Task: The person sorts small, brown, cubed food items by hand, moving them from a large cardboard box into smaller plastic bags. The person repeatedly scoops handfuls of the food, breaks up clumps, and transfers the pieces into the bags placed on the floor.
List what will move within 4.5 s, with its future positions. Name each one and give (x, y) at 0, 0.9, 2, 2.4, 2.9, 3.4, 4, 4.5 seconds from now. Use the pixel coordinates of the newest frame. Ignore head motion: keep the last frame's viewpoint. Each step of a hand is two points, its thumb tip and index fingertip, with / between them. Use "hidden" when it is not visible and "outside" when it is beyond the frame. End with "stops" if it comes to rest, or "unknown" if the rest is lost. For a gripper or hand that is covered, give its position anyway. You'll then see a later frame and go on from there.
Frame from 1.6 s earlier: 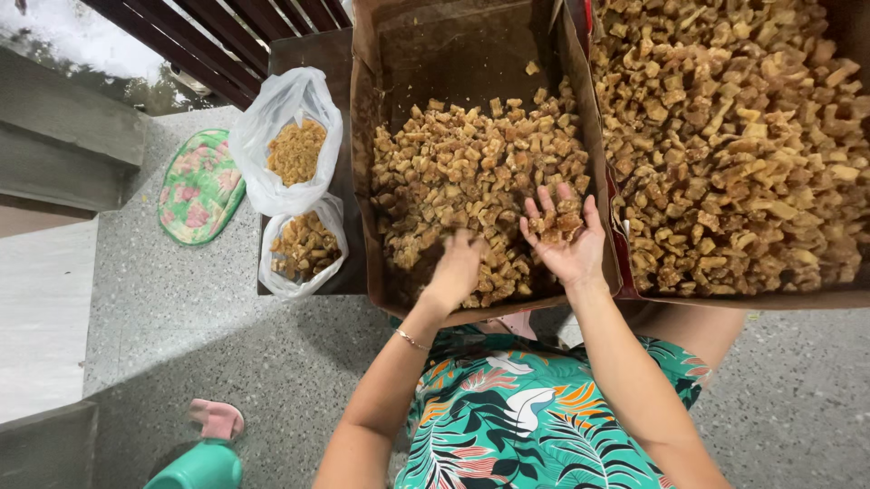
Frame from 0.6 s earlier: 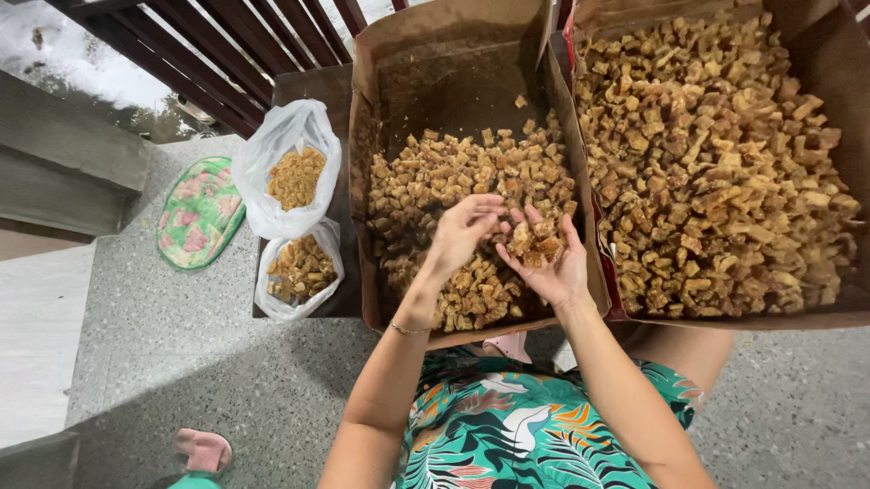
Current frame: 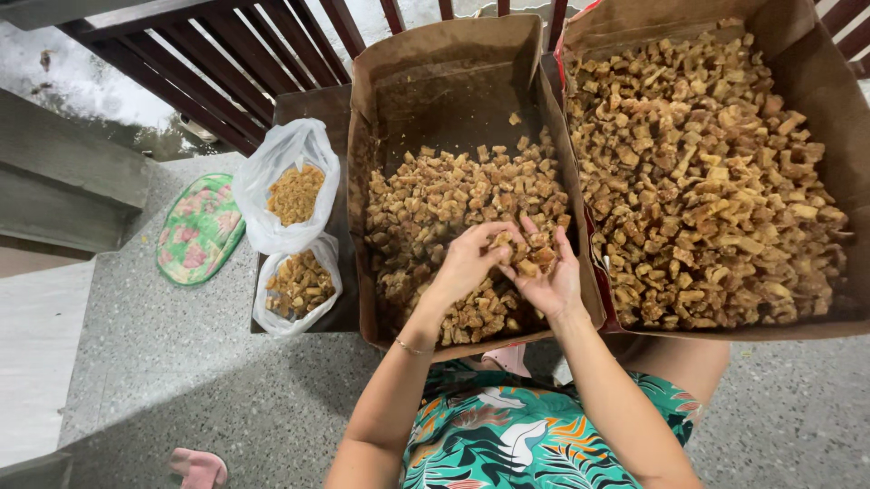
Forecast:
handful of brown food cubes: (530, 251) (533, 246) (536, 249) (687, 201) hidden hidden hidden hidden
left hand: (504, 252)/(509, 228) (509, 269)/(514, 242) (476, 259)/(480, 231) (483, 311)/(479, 265) (486, 303)/(487, 266) (490, 258)/(499, 226) (477, 232)/(487, 228) (485, 238)/(486, 239)
right hand: (562, 227)/(524, 217) (565, 226)/(527, 213) (553, 226)/(535, 217) (716, 180)/(708, 181) (600, 223)/(600, 212) (526, 227)/(500, 228) (501, 250)/(496, 234) (503, 249)/(498, 243)

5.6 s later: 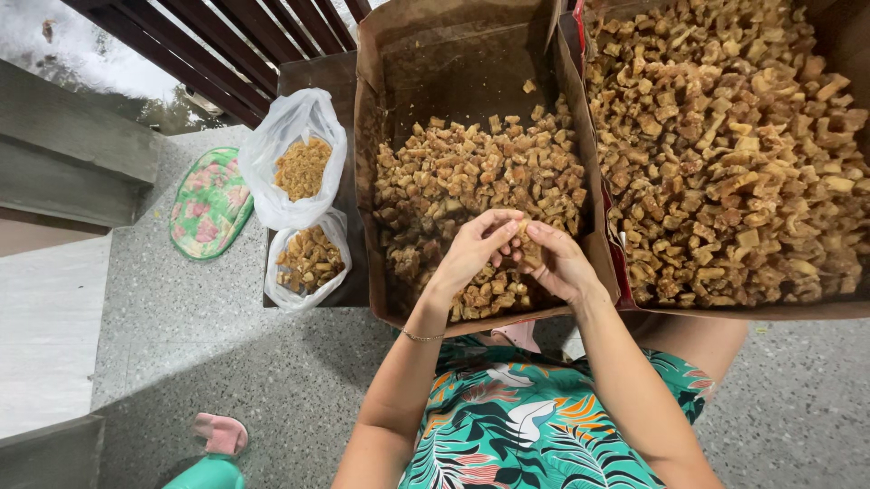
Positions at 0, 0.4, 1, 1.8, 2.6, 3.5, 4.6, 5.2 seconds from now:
left hand: (512, 226)/(521, 218) (477, 206)/(493, 215) (512, 216)/(519, 198) (505, 223)/(508, 214) (483, 214)/(495, 203) (480, 228)/(482, 214) (458, 254)/(444, 232) (459, 223)/(468, 206)
right hand: (532, 227)/(516, 227) (557, 212)/(529, 214) (553, 208)/(517, 206) (519, 228)/(506, 226) (534, 221)/(519, 207) (565, 210)/(530, 209) (712, 196)/(739, 183) (530, 216)/(523, 214)

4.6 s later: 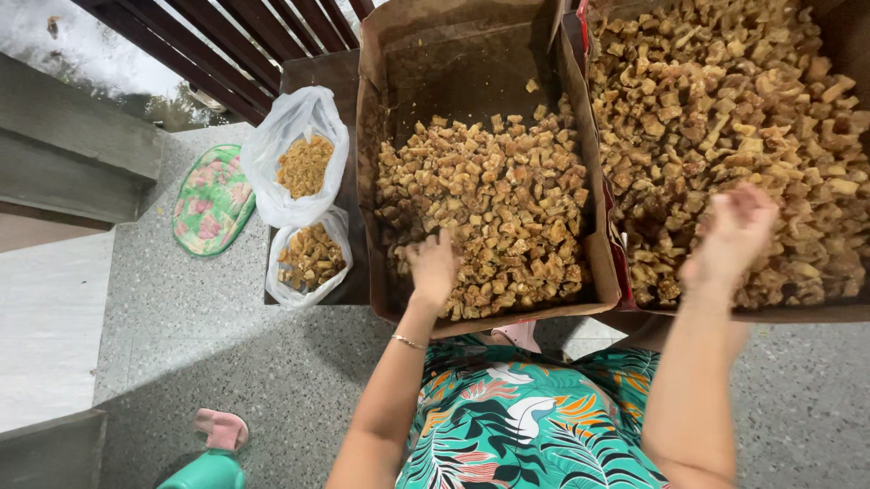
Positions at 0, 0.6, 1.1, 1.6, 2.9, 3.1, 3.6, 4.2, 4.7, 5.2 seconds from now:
left hand: (461, 254)/(447, 231) (462, 223)/(471, 206) (470, 247)/(476, 243) (480, 246)/(480, 220) (478, 232)/(486, 217) (519, 236)/(528, 217) (511, 248)/(521, 230) (506, 249)/(513, 225) (506, 250)/(517, 221) (497, 252)/(528, 214)
right hand: (716, 199)/(744, 187) (533, 217)/(526, 214) (568, 223)/(560, 217) (562, 226)/(550, 218) (574, 219)/(545, 217) (569, 221)/(534, 217) (571, 221)/(541, 216) (572, 220)/(538, 215) (567, 221)/(534, 217) (558, 224)/(526, 222)

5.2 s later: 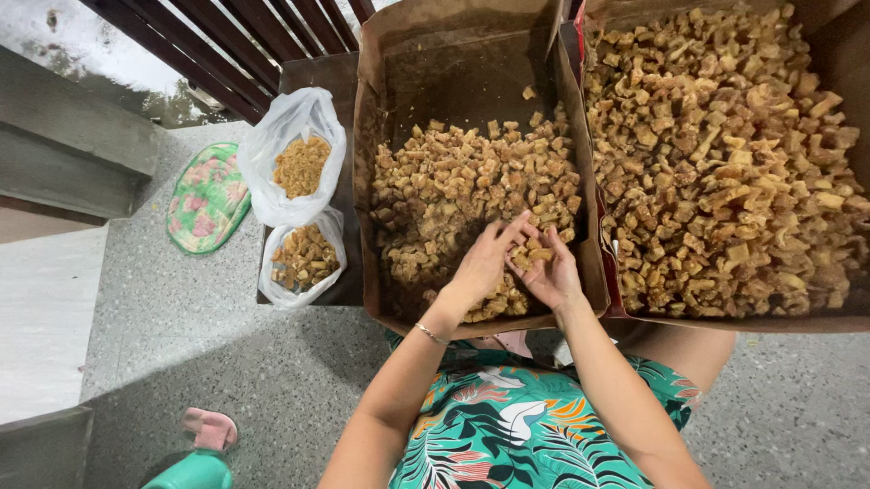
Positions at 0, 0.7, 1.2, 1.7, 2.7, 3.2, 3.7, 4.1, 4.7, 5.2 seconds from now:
handful of brown food cubes: (533, 253) (560, 244) (553, 241) (539, 238) (574, 230) (566, 238) (530, 242) (520, 238) (529, 240) (553, 234)
left hand: (495, 253)/(526, 215) (501, 256)/(487, 220) (494, 259)/(497, 238) (487, 230)/(489, 226) (486, 215)/(489, 199) (494, 246)/(496, 226) (515, 236)/(523, 226) (504, 225)/(505, 215) (507, 224)/(515, 216) (464, 221)/(472, 206)
right hand: (555, 227)/(523, 224) (586, 222)/(566, 220) (584, 218)/(555, 210) (570, 209)/(542, 206) (592, 207)/(581, 204) (600, 212)/(569, 207) (555, 211)/(525, 210) (518, 231)/(517, 215) (549, 217)/(528, 209) (575, 202)/(551, 208)

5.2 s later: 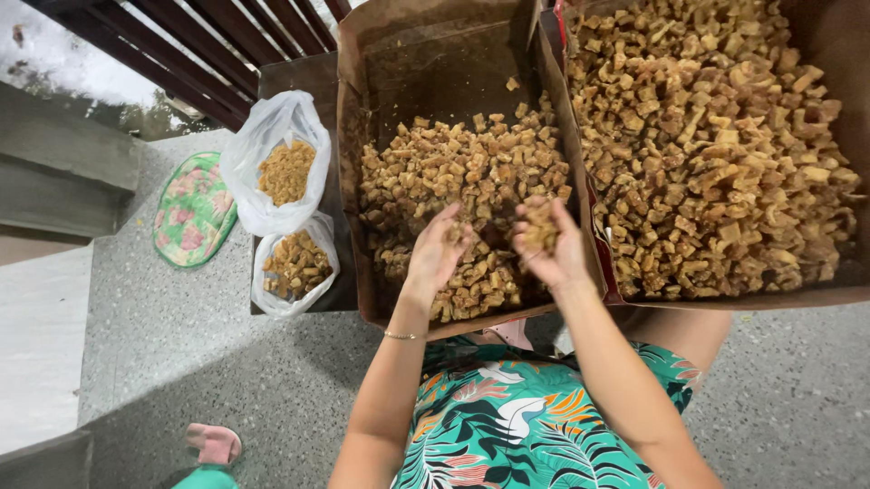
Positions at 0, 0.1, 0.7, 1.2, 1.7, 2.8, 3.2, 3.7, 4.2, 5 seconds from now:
handful of brown food cubes: (538, 228) (574, 214) hidden hidden hidden hidden hidden hidden hidden hidden
left hand: (450, 220)/(458, 205) (447, 229)/(455, 217) (477, 214)/(492, 203) (490, 250)/(493, 243) (482, 273)/(482, 241) (474, 212)/(476, 211) (486, 216)/(485, 206) (460, 210)/(479, 202) (492, 227)/(492, 216) (485, 218)/(490, 215)
right hand: (559, 194)/(535, 202) (601, 181)/(571, 191) (602, 160)/(600, 165) (585, 201)/(562, 214) (573, 209)/(556, 213) (497, 221)/(493, 201) (497, 224)/(493, 204) (516, 218)/(506, 198) (507, 216)/(493, 207) (515, 223)/(503, 210)

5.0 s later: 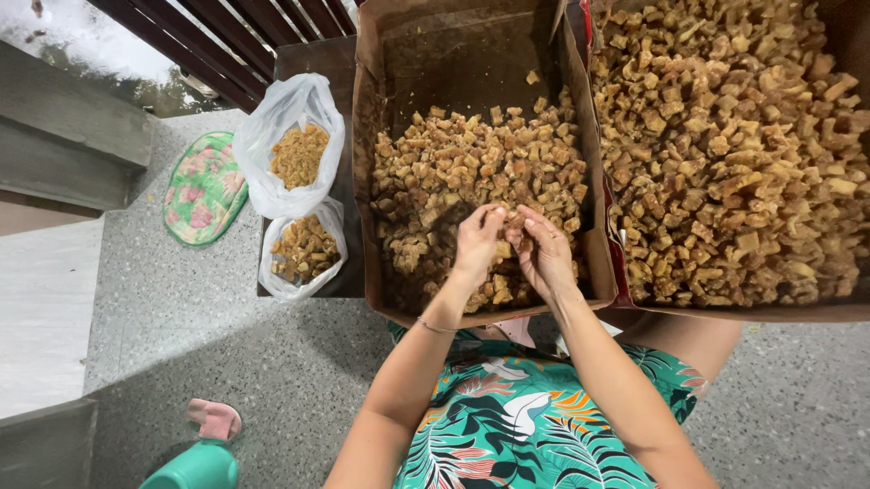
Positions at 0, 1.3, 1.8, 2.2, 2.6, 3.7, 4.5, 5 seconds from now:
handful of brown food cubes: (510, 227) (514, 234) (513, 234) (518, 232) (516, 248) (520, 241) hidden hidden
left hand: (500, 213)/(505, 210) (474, 195)/(506, 195) (496, 198)/(526, 208) (474, 192)/(496, 187) (511, 219)/(516, 180) (498, 219)/(506, 210) (426, 257)/(408, 229) (475, 232)/(463, 203)
right hand: (530, 220)/(519, 206) (558, 206)/(520, 202) (543, 209)/(510, 212) (546, 209)/(528, 208) (527, 214)/(511, 210) (527, 216)/(511, 213) (789, 129)/(789, 130) (534, 211)/(533, 200)

